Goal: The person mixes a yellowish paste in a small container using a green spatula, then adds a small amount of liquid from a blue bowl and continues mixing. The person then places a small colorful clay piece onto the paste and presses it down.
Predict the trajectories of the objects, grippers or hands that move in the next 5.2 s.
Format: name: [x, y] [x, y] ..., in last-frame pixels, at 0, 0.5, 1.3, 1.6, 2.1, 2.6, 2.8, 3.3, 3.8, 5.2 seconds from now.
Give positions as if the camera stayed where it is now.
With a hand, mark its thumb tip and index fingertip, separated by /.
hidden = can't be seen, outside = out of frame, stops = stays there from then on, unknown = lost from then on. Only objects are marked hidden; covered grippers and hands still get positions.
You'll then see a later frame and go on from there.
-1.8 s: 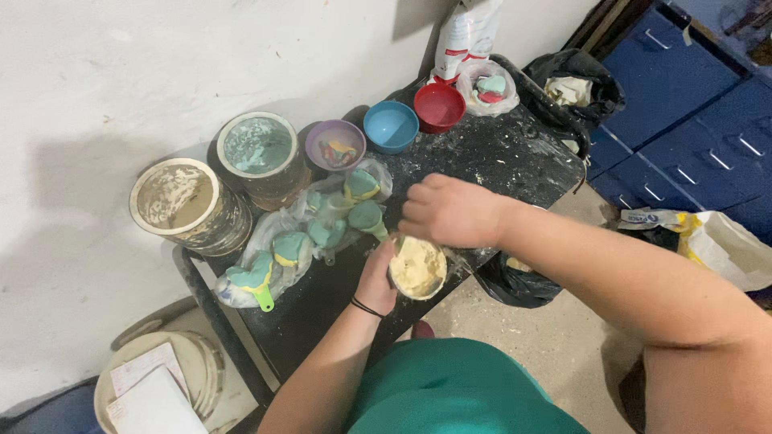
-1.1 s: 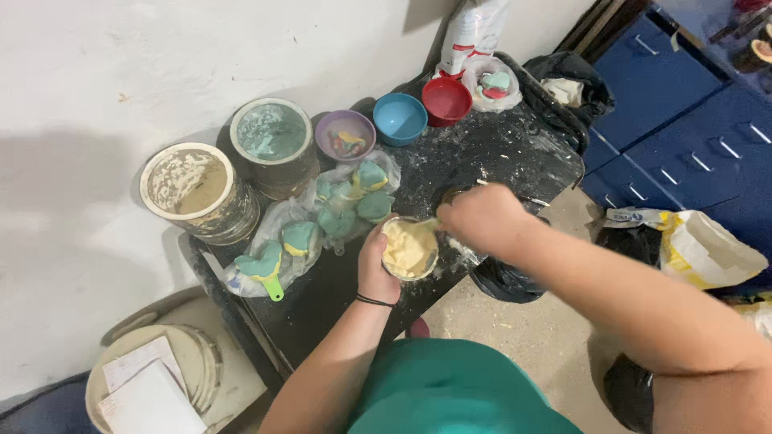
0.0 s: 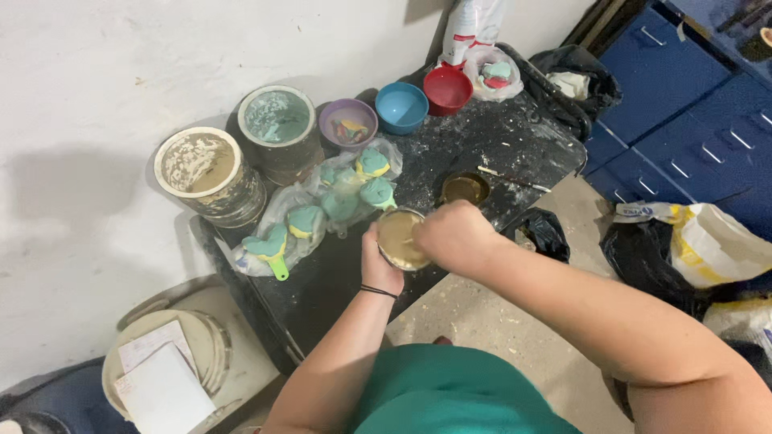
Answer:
small clear mixing cup: [404, 239] [437, 231] [449, 235] [435, 221] [412, 213] [435, 206] [434, 207] [453, 204] [446, 190] [466, 201]
green spatula: [410, 239] [434, 230] [472, 216] [469, 202] [471, 201] [460, 205] [486, 206] [465, 172] [492, 193] [463, 175]
left hand: [376, 219]/[393, 211] [412, 217]/[420, 208] [417, 218]/[434, 207] [402, 202]/[423, 192] [378, 192]/[400, 186] [407, 184]/[418, 177] [404, 187]/[416, 180] [416, 180]/[436, 179] [405, 170]/[434, 168] [453, 189]/[451, 170]
right hand: [435, 233]/[437, 245] [481, 227]/[488, 238] [476, 206]/[488, 204] [482, 198]/[464, 203] [502, 197]/[481, 196] [481, 200]/[481, 213] [506, 196]/[506, 211] [492, 181]/[482, 171] [510, 180]/[498, 180] [485, 159]/[487, 157]

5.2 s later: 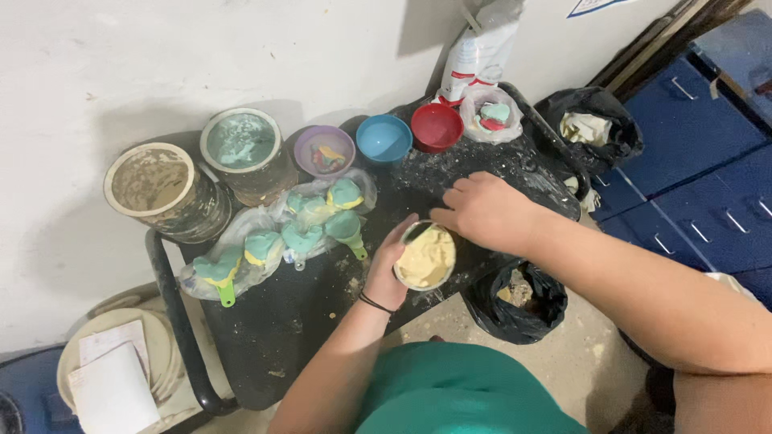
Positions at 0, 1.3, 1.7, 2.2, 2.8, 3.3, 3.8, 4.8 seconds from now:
small clear mixing cup: [425, 257] [407, 243] [408, 243] [409, 243] [406, 241] [409, 240] [412, 243] [436, 258]
green spatula: [419, 231] hidden hidden hidden hidden hidden hidden [437, 228]
left hand: [408, 244]/[416, 219] [380, 230]/[392, 220] [380, 226]/[395, 219] [380, 225]/[399, 220] [373, 223]/[393, 215] [382, 223]/[399, 217] [379, 227]/[403, 220] [417, 248]/[422, 222]
right hand: [444, 217]/[446, 216] [440, 246]/[448, 256] [443, 246]/[449, 256] [439, 241]/[449, 245] [445, 244]/[456, 254] [443, 250]/[451, 252] [449, 233]/[457, 236] [453, 220]/[447, 214]

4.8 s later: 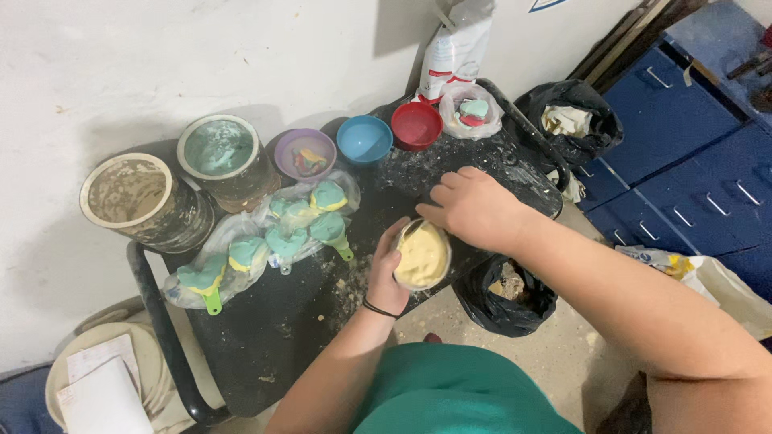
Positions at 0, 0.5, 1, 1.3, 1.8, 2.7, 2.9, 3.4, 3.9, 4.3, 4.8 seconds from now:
small clear mixing cup: [421, 254] [401, 235] [400, 238] [401, 239] [395, 236] [400, 238] [399, 238] [405, 241] [409, 239] [408, 236] [403, 230]
left hand: [401, 245]/[406, 219] [375, 230]/[376, 224] [367, 228]/[378, 214] [369, 228]/[384, 214] [371, 221]/[381, 210] [375, 226]/[384, 214] [373, 225]/[381, 214] [378, 228]/[389, 217] [386, 224]/[393, 215] [382, 220]/[390, 212] [373, 216]/[391, 209]
right hand: [435, 215]/[428, 210] [448, 237]/[461, 241] [434, 228]/[446, 231] [436, 216]/[444, 222] [428, 239]/[442, 245] [434, 236]/[440, 245] [445, 239]/[453, 247] [441, 220]/[446, 227] [437, 230]/[444, 240] [451, 225]/[456, 237] [458, 223]/[454, 216]

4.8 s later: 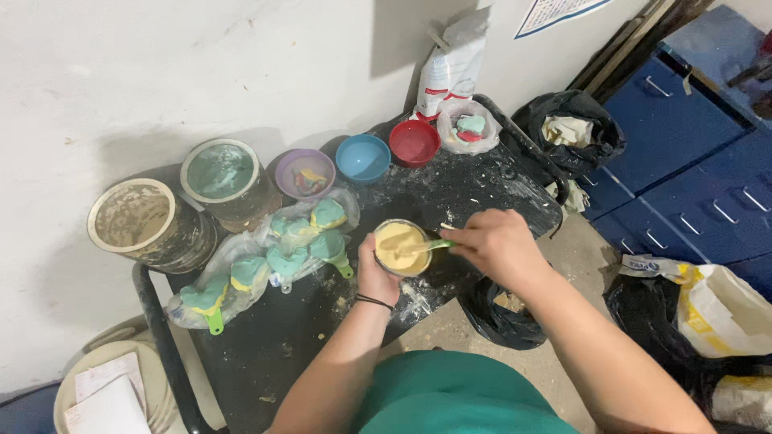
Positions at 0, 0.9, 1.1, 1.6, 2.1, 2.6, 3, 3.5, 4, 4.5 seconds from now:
small clear mixing cup: [402, 248] [414, 245] [403, 244] [418, 250] [415, 254] [394, 241] [397, 243] [409, 253] [408, 250] [400, 246]
green spatula: [429, 246] [444, 249] [466, 259] [415, 225] [437, 215] [427, 254] [420, 237] [421, 236] [420, 264] [420, 256]
left hand: [371, 235]/[390, 227] [382, 228]/[398, 222] [371, 230]/[388, 221] [379, 225]/[400, 226] [383, 215]/[417, 224] [353, 218]/[386, 218] [355, 221]/[390, 219] [388, 243]/[392, 225] [386, 238]/[386, 224] [375, 233]/[379, 220]
right hand: [453, 243]/[449, 237] [463, 250]/[462, 265] [490, 257]/[486, 269] [444, 233]/[428, 220] [447, 210]/[435, 209] [446, 255]/[435, 250] [453, 229]/[439, 227] [451, 232]/[452, 231] [437, 265]/[454, 273] [434, 256]/[449, 263]

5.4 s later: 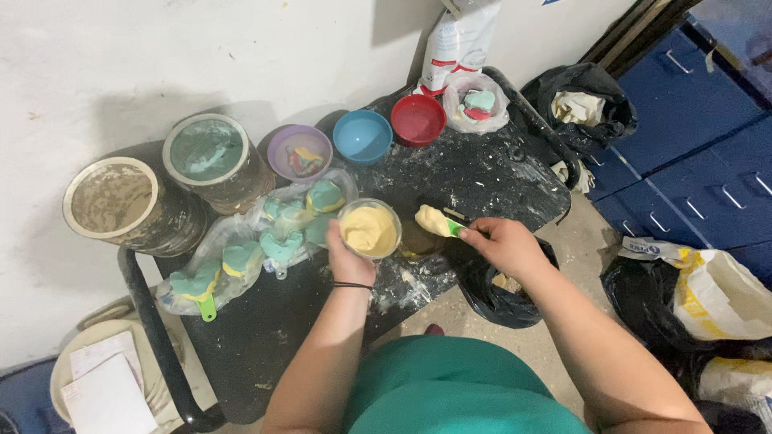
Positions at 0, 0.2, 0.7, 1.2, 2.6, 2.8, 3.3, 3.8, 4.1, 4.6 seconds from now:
small clear mixing cup: [369, 229] [366, 230] [379, 234] [404, 237] [361, 225] [368, 227] [373, 228] [409, 239] [415, 242] [421, 231]
green spatula: [446, 225] [437, 233] [448, 231] [418, 222] [441, 236] [443, 242] [441, 229] [420, 236] [435, 217] [434, 201]
left hand: [333, 222]/[351, 211] [330, 224]/[345, 213] [343, 222]/[355, 212] [375, 217]/[384, 209] [322, 223]/[338, 211] [331, 224]/[345, 212] [334, 222]/[349, 209] [384, 212]/[398, 204] [414, 236]/[408, 211] [412, 221]/[405, 197]
right hand: [461, 235]/[470, 243] [458, 240]/[460, 233] [467, 243]/[464, 229] [438, 229]/[429, 227] [462, 240]/[451, 233] [463, 246]/[451, 242] [465, 239]/[457, 231] [445, 230]/[438, 228] [457, 213]/[447, 212] [464, 200]/[456, 196]

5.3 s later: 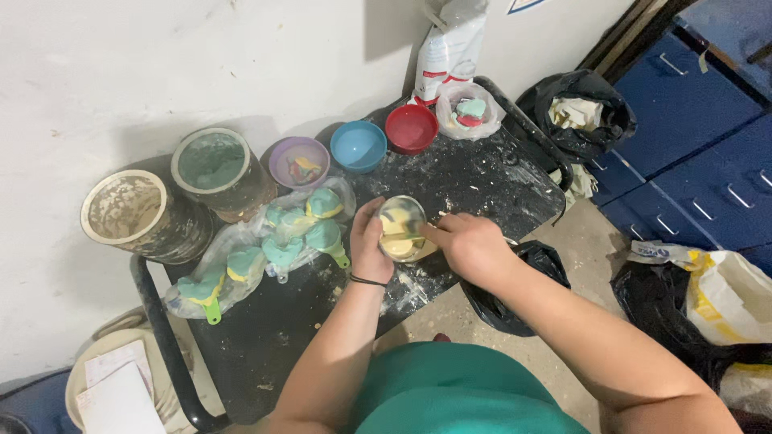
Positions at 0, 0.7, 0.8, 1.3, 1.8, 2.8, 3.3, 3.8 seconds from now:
small clear mixing cup: [401, 228] [392, 222] [380, 221] [360, 229] [368, 233] [385, 230] [393, 235] [400, 236]
green spatula: [405, 236] [403, 248] [413, 238] [437, 237] [435, 234] [444, 230] [449, 241] [435, 220]
left hand: [382, 216]/[381, 204] [371, 213]/[369, 205] [361, 208]/[361, 202] [333, 219]/[337, 210] [341, 221]/[345, 210] [364, 215]/[365, 211] [374, 216]/[384, 213] [408, 229]/[398, 209]
right hand: [439, 235]/[426, 233] [425, 260]/[412, 262] [430, 249]/[429, 261] [454, 239]/[442, 233] [451, 239]/[439, 234] [467, 242]/[455, 229] [469, 250]/[458, 237] [465, 230]/[457, 213]

